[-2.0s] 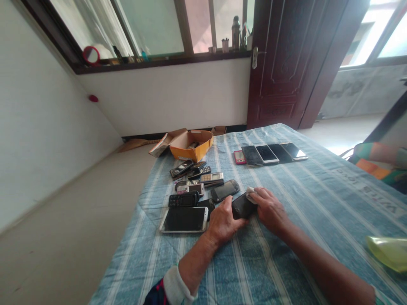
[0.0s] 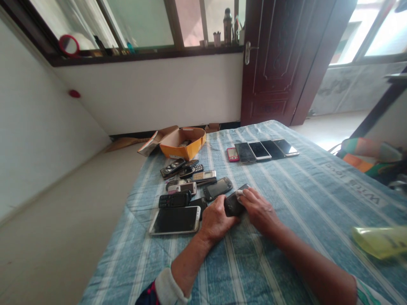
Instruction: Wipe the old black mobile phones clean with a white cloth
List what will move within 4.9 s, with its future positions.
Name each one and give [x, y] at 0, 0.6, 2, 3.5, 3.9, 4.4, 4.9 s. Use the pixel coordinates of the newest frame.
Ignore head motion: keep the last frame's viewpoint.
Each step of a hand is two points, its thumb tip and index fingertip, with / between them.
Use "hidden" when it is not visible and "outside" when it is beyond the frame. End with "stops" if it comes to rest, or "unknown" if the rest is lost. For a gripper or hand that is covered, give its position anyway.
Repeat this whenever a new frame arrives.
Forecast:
small white cloth: [240, 196] [246, 195] [245, 199] [240, 200] [239, 198] [249, 187] [251, 185]
left hand: [236, 219]/[228, 203] [238, 219]/[229, 202] [240, 217]/[230, 205] [241, 211]/[230, 207] stops
right hand: [244, 202]/[238, 202] [251, 203]/[242, 200] [254, 205]/[244, 203] [250, 206]/[239, 203] [249, 205]/[238, 199] [257, 193]/[246, 188] [259, 190]/[250, 185]

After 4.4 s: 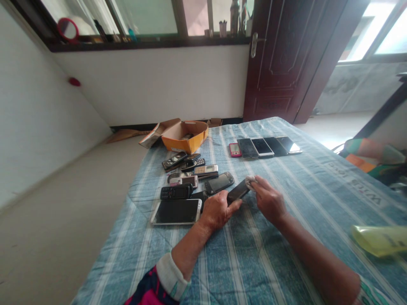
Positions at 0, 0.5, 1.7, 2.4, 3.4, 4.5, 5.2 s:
small white cloth: [251, 182] [252, 181] [253, 181] [259, 186] [239, 185] [241, 182] [247, 181]
left hand: [240, 201]/[231, 200] [242, 203]/[230, 201] [235, 207]/[230, 189] [231, 203]/[232, 187] [233, 202]/[234, 186] stops
right hand: [258, 189]/[247, 183] [260, 185]/[251, 181] [261, 187]/[251, 183] [263, 187]/[257, 191] [243, 192]/[236, 191] [245, 190]/[237, 188] [252, 187]/[244, 184]

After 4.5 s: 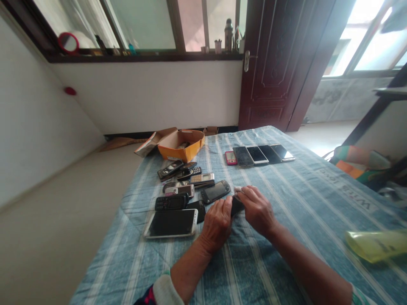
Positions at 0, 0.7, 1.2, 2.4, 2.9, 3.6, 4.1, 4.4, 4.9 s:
right hand: [242, 199]/[234, 197] [249, 195]/[241, 192] [251, 195]/[242, 192] [245, 202]/[234, 196] [243, 196]/[234, 192] [246, 194]/[237, 192] [249, 193]/[240, 191] [241, 202]/[230, 199] [239, 204]/[229, 200]

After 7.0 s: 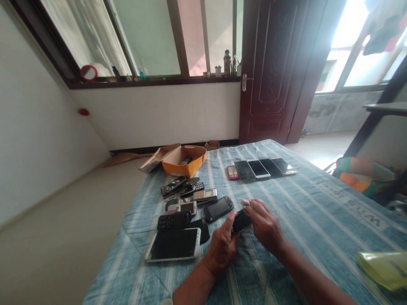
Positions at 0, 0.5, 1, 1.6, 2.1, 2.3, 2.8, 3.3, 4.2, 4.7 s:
small white cloth: [245, 203] [242, 206] [244, 205] [248, 204] [236, 214] [250, 201] [250, 200] [247, 202] [256, 199] [257, 201]
left hand: [236, 233]/[238, 213] [236, 232]/[237, 212] [236, 231]/[237, 217] [236, 231]/[238, 220] [238, 229]/[238, 225] stops
right hand: [251, 213]/[243, 210] [249, 216]/[239, 213] [250, 215]/[241, 213] [253, 212]/[244, 211] [243, 222]/[235, 221] [253, 209]/[246, 207] [254, 208]/[246, 204] [253, 211]/[244, 207] [263, 207]/[253, 197] [263, 206]/[254, 202]

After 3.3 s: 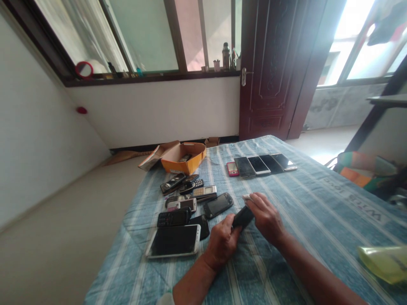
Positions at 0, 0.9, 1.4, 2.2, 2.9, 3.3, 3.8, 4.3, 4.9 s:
small white cloth: [247, 198] [256, 195] [256, 197] [257, 194] [248, 200] [237, 206] [241, 207] [237, 213] [237, 212]
left hand: [238, 226]/[238, 218] [238, 227]/[238, 219] [237, 227]/[238, 219] [237, 227]/[238, 219] [237, 226]/[239, 220] [239, 226]/[239, 223] [239, 226]/[239, 221] [239, 226]/[239, 229] [239, 227]/[238, 231]
right hand: [252, 207]/[243, 203] [262, 203]/[252, 193] [262, 202]/[253, 198] [264, 200]/[255, 196] [252, 207]/[244, 205] [245, 217]/[234, 209] [252, 214]/[240, 210] [244, 220]/[235, 219] [245, 218]/[236, 217]

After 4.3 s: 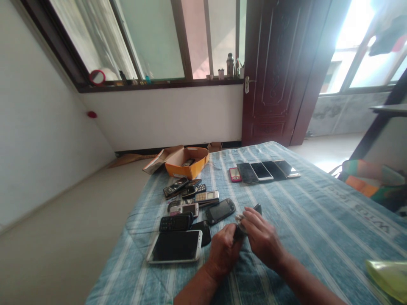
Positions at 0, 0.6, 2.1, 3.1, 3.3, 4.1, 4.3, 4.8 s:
black smartphone: [244, 226] [244, 226] [243, 224] [248, 214] [247, 212] [242, 214] [242, 216] [246, 214]
small white cloth: [240, 219] [240, 219] [252, 207] [253, 199] [252, 196] [242, 198] [241, 199] [246, 193]
left hand: [242, 233]/[241, 236] [242, 234]/[241, 239] [237, 232]/[241, 229] [246, 218]/[248, 213] [246, 217]/[246, 223] [242, 215]/[242, 221] [243, 216]/[244, 219] [244, 217]/[246, 224]
right hand: [247, 227]/[238, 225] [248, 225]/[239, 224] [260, 213]/[249, 208] [261, 209]/[251, 199] [260, 204]/[250, 195] [251, 208]/[240, 205] [250, 211]/[238, 206] [254, 204]/[244, 198]

